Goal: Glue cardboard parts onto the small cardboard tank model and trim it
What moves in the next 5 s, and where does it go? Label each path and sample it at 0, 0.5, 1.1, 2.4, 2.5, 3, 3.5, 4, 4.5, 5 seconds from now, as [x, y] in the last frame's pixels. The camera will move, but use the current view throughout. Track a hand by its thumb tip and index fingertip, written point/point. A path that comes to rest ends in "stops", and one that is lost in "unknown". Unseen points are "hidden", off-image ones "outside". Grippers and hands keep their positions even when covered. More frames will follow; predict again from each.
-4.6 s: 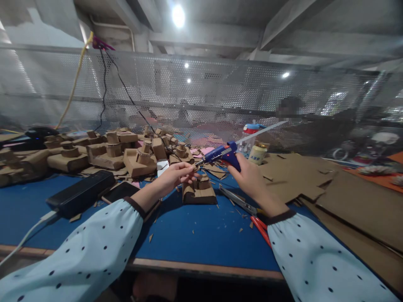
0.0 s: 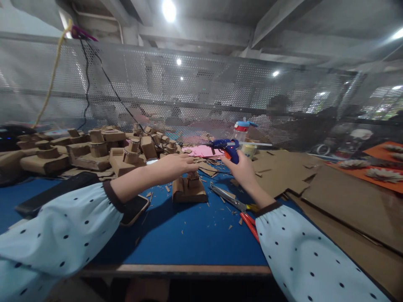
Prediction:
blue hot glue gun: [227, 148] [226, 150] [222, 174] [238, 175] stops
small cardboard ring piece: [193, 171] [192, 172] [196, 177] [194, 181] stops
left hand: [184, 169]/[194, 173] [189, 171]/[191, 173] [189, 201]/[186, 164] [187, 201]/[191, 165] [187, 199]/[190, 164] [189, 200]/[190, 163] [188, 200]/[191, 166] [186, 198]/[190, 162] [183, 198]/[189, 163] [182, 195]/[190, 170]
right hand: [221, 156]/[229, 159] [221, 157]/[227, 160] [219, 177]/[229, 179] [199, 185]/[194, 179] [200, 183]/[194, 176] [202, 183]/[190, 178] [202, 182]/[191, 179] [199, 184]/[190, 180] [197, 184]/[189, 181] [228, 154]/[225, 147]

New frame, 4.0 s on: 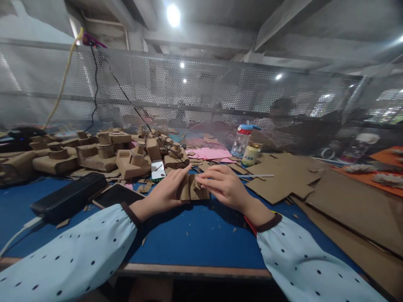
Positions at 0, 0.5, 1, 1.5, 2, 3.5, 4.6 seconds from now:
blue hot glue gun: [242, 178] [242, 178] [242, 178] [227, 179] [226, 167] [227, 159] [225, 158]
left hand: [189, 200]/[193, 164] [186, 200]/[193, 165] [186, 196]/[194, 173] [181, 194]/[192, 174] [184, 205]/[191, 173] [169, 178]/[174, 174] [184, 205]/[188, 173]
right hand: [203, 186]/[194, 182] [201, 186]/[193, 183] [232, 157]/[229, 150] [230, 175]/[238, 185] [228, 169]/[233, 179] [229, 162]/[229, 164] [222, 167]/[226, 162]

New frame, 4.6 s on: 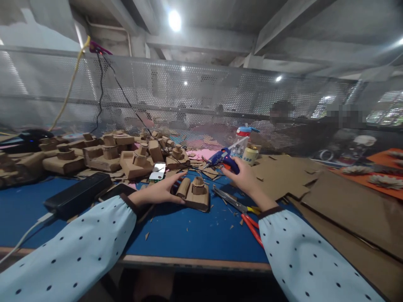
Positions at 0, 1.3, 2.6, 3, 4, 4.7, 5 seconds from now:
small cardboard tank model: [194, 195] [192, 186] stops
left hand: [185, 203]/[188, 173] [182, 194]/[189, 167] stops

